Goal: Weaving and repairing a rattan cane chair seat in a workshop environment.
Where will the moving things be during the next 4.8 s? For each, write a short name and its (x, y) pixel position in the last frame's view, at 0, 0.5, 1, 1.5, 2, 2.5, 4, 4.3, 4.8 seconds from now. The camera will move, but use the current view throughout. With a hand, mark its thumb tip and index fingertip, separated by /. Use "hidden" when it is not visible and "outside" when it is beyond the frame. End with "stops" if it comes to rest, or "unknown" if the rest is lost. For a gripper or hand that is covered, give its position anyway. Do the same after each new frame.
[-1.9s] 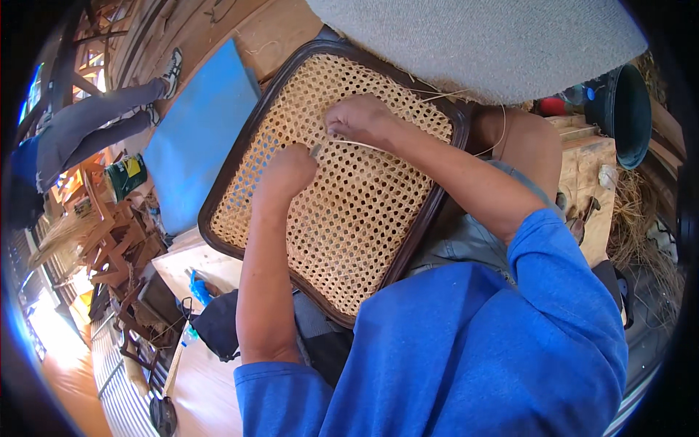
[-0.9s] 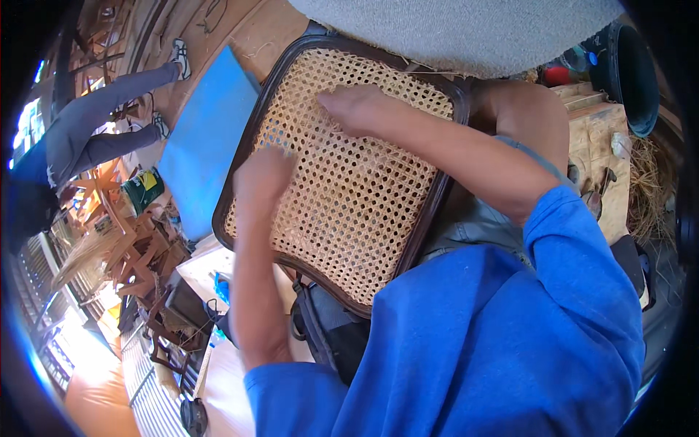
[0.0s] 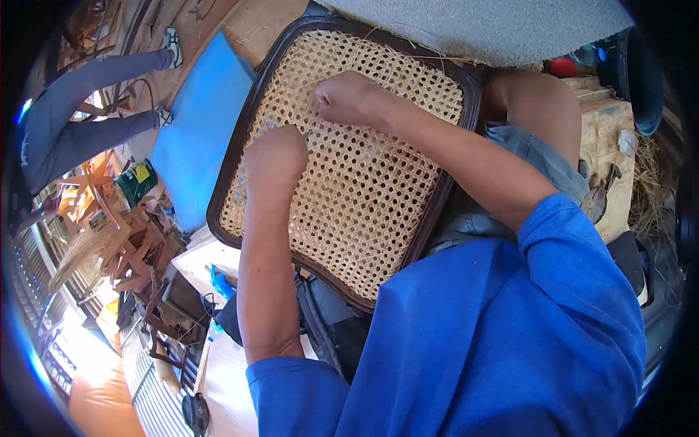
thin rattan cane strand: (320, 113) (307, 123) (264, 148) (303, 124) (298, 127) (280, 145) (200, 197) (207, 242) (487, 127)
small metal weaving knife: (303, 138) (279, 152) (254, 169) (292, 141) (277, 178) (265, 214) (224, 314) (319, 301) (260, 247)
left hand: (296, 140)/(285, 147) (304, 133)/(293, 143) (247, 168)/(242, 181) (284, 146)/(276, 151) (294, 140)/(286, 149) (255, 173)/(260, 182) (188, 313)/(187, 297) (290, 285)/(296, 251) (225, 220)/(243, 220)
right hand: (327, 108)/(332, 109) (320, 123)/(319, 119) (280, 131)/(288, 127) (314, 119)/(317, 120) (309, 117)/(305, 112) (333, 118)/(338, 108) (253, 253)/(240, 239) (314, 294)/(289, 282) unknown

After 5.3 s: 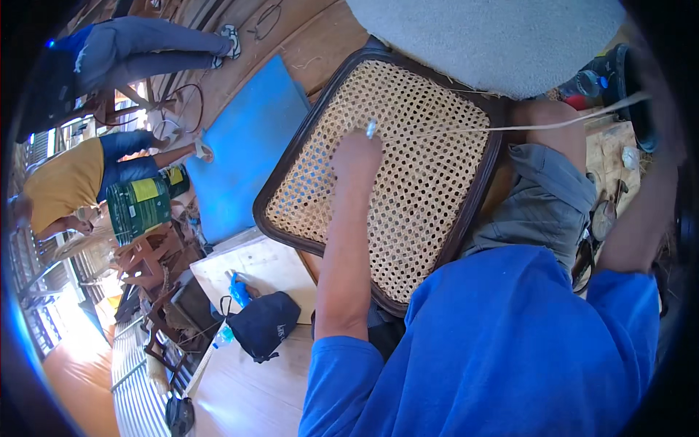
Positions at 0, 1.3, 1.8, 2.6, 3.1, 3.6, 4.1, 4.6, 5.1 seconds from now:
thin rattan cane strand: (513, 128) (348, 150) (370, 159) (327, 148) (305, 155) (378, 173) (352, 152) (309, 149) (373, 160)
small metal weaving knife: (369, 134) hidden hidden (311, 167) (295, 162) (292, 163) (288, 164) (286, 166) (284, 168)
left hand: (372, 135)/(364, 147) (338, 155)/(327, 163) (318, 163)/(308, 173) (314, 166)/(306, 175) (286, 166)/(281, 178) (318, 159)/(318, 164) (318, 170)/(318, 170) (281, 174)/(281, 181) (302, 166)/(301, 173)

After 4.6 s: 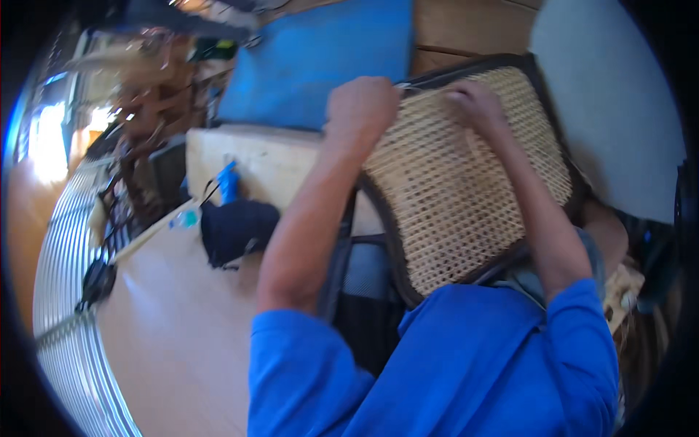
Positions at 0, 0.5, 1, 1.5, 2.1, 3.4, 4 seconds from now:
thin rattan cane strand: (428, 92) (475, 146) (478, 147) (420, 99) (427, 101) (474, 123) (495, 145)
small metal weaving knife: (400, 88) (396, 90) (391, 91) (387, 92) hidden (410, 110) (427, 141)
left hand: (392, 92)/(380, 99) (412, 100)/(402, 106) (418, 111)/(413, 116) (386, 91)/(367, 101) (403, 99)/(394, 103) (414, 123)/(404, 128) (422, 149)/(421, 148)
right hand: (450, 95)/(449, 92) (448, 106)/(455, 112) (452, 103)/(453, 106) (445, 107)/(449, 105) (434, 97)/(434, 93) (488, 99)/(491, 96) (531, 149)/(535, 146)

